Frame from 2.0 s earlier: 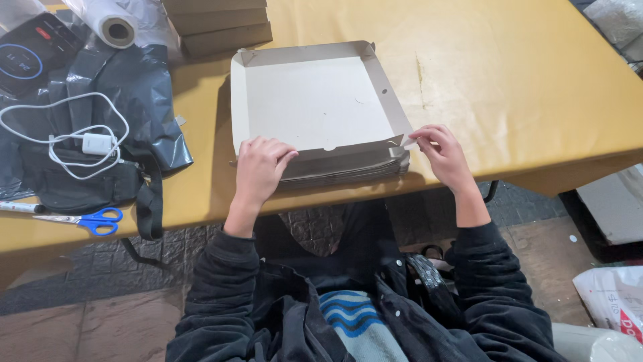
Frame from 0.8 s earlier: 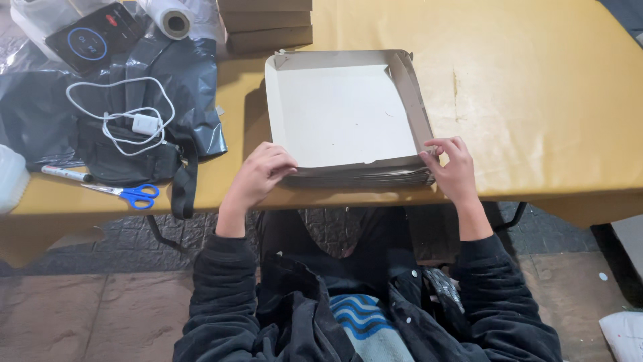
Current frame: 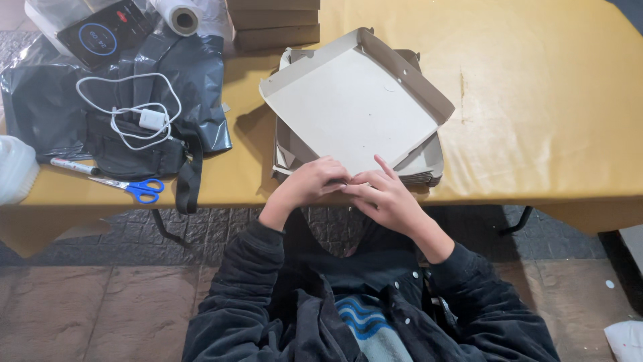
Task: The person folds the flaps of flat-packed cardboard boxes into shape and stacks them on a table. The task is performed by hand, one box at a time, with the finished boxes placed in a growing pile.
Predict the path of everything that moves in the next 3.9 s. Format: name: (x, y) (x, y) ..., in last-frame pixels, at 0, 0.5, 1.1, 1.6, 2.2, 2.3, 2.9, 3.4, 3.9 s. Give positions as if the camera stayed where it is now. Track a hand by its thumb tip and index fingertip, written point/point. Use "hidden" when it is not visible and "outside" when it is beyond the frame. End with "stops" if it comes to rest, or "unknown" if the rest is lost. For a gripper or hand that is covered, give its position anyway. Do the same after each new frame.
shallow cardboard box tray: (356, 106) (356, 105) (359, 105) (367, 120) (377, 123) (379, 124) (380, 118) stops
left hand: (348, 191)/(345, 185) (356, 195)/(353, 183) (352, 192)/(348, 174) (297, 163)/(296, 155) (346, 201)/(346, 197) (351, 206)/(354, 200) (353, 200)/(355, 190) (360, 209)/(358, 191) (355, 202)/(352, 179)
right hand: (351, 201)/(345, 190) (356, 195)/(353, 189) (352, 189)/(355, 175) (403, 195)/(400, 190) (429, 172)/(420, 160) (416, 177)/(404, 162) (358, 205)/(353, 200) (357, 200)/(353, 194) (353, 199)/(356, 185)

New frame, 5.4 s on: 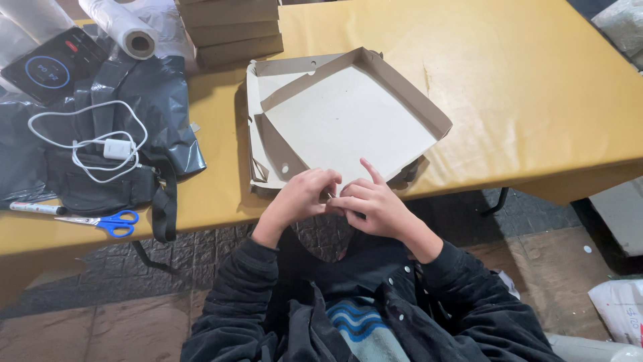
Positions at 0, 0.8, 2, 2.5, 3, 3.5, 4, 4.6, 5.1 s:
shallow cardboard box tray: (352, 121) (352, 120) (449, 122) (508, 114) (514, 103) (521, 101) stops
shallow cardboard box tray: (275, 149) (275, 149) (275, 149) (275, 149) (275, 149) (275, 149) (275, 149) (335, 111) (335, 111)
left hand: (339, 212)/(337, 187) (336, 210)/(336, 183) (416, 195)/(412, 189) (470, 173)/(469, 167) (471, 180)/(482, 167) (356, 174)/(355, 162) (357, 163)/(351, 162) (387, 158)/(386, 159) (386, 167)/(385, 163)
right hand: (345, 208)/(330, 202) (337, 205)/(335, 190) (542, 163)/(544, 157) (594, 160)/(602, 150) (583, 149)/(599, 127) (432, 152)/(427, 143) (423, 150)/(416, 142) (418, 155)/(414, 146) (417, 155)/(410, 146)

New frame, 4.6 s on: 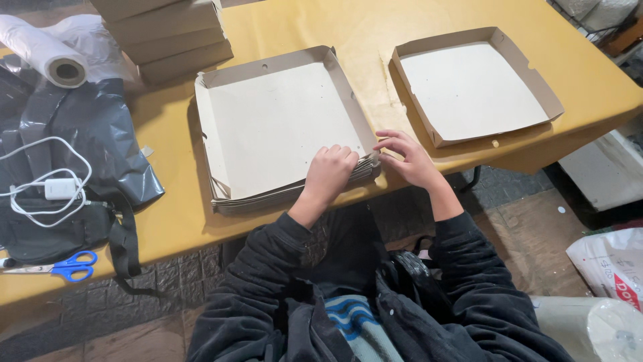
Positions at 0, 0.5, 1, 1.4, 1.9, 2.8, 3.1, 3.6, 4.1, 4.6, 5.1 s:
left hand: (352, 159)/(351, 160) (352, 168)/(351, 164) (347, 168)/(347, 166) (347, 166)/(343, 166) (348, 152)/(342, 152) (348, 156)/(343, 157) (321, 172)/(318, 167) (236, 197)/(234, 195) (230, 199)/(227, 193) stops
right hand: (380, 154)/(375, 146) (380, 154)/(371, 146) (375, 160)/(369, 150) (364, 176)/(362, 162) (385, 146)/(376, 136) (357, 148)/(362, 137) (363, 147)/(364, 141) (315, 174)/(314, 164) (288, 178)/(286, 177) (290, 173)/(287, 172) (292, 173)/(289, 173)

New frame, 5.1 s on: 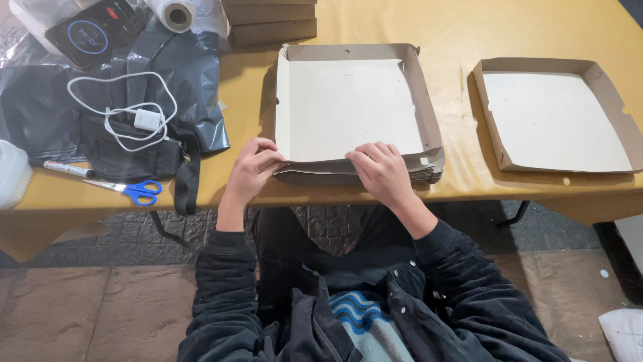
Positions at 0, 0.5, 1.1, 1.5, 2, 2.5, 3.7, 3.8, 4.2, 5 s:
left hand: (286, 166)/(284, 163) (284, 162)/(283, 160) (285, 166)/(287, 160) (290, 159)/(291, 153) (294, 172)/(295, 162) (288, 170)/(285, 167) (290, 171)/(288, 163) (291, 170)/(288, 164) (292, 170)/(293, 165) (304, 175)/(316, 160)
right hand: (353, 158)/(350, 157) (344, 163)/(344, 163) (343, 163)/(344, 161) (358, 160)/(359, 157) (361, 161)/(359, 164) (371, 164)/(372, 160) (321, 164)/(323, 165) (324, 163)/(325, 164) (327, 171)/(325, 169) (315, 179)/(309, 176)

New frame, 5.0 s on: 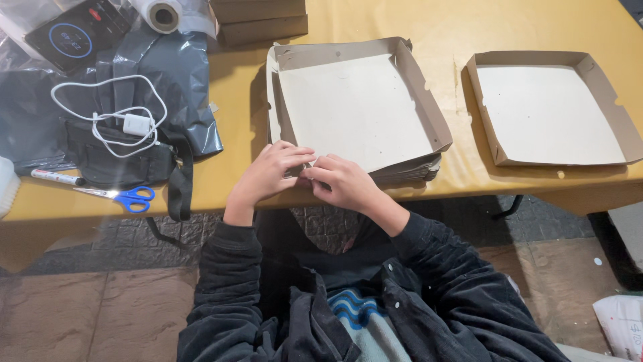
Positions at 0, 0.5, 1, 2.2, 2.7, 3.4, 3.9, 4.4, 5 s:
shallow cardboard box tray: (357, 108) (358, 107) (357, 107) (358, 107) (357, 106) (358, 105) (359, 104) (357, 116) (351, 121)
left hand: (300, 176)/(312, 161) (309, 185)/(313, 142) (307, 187)/(313, 140) (304, 170)/(309, 160) (302, 178)/(314, 154) (301, 178)/(314, 159) (302, 175)/(309, 165) (302, 172)/(308, 159) (295, 160)/(296, 157)
right hand: (311, 181)/(305, 177) (310, 180)/(309, 173) (309, 180)/(310, 173) (313, 186)/(310, 177) (313, 184)/(309, 181) (314, 177)/(309, 174) (309, 174)/(307, 166) (319, 198)/(316, 185) (366, 205)/(361, 192)

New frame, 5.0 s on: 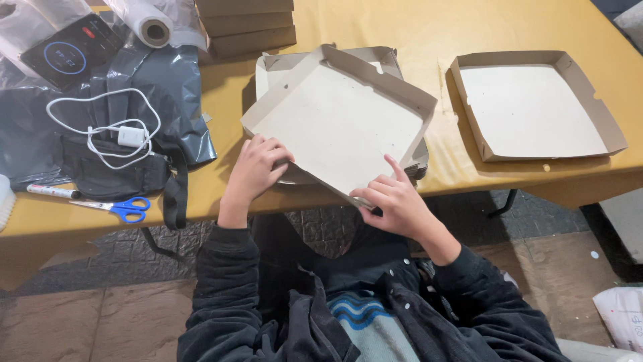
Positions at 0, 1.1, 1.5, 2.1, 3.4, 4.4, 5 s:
shallow cardboard box tray: (340, 126) (342, 114) (344, 111) (344, 111) (345, 131) (331, 112) (322, 109)
left hand: (288, 165)/(289, 163) (313, 190)/(312, 186) (314, 189)/(311, 179) (307, 191)/(294, 175) (270, 161)/(279, 158) (289, 187)/(292, 185) (342, 189)/(346, 186)
right hand: (359, 206)/(353, 194) (395, 158)/(388, 150) (318, 187)/(318, 180) (321, 175)/(320, 169) (386, 206)/(384, 204) (430, 131)/(412, 117) (390, 142)/(381, 118)

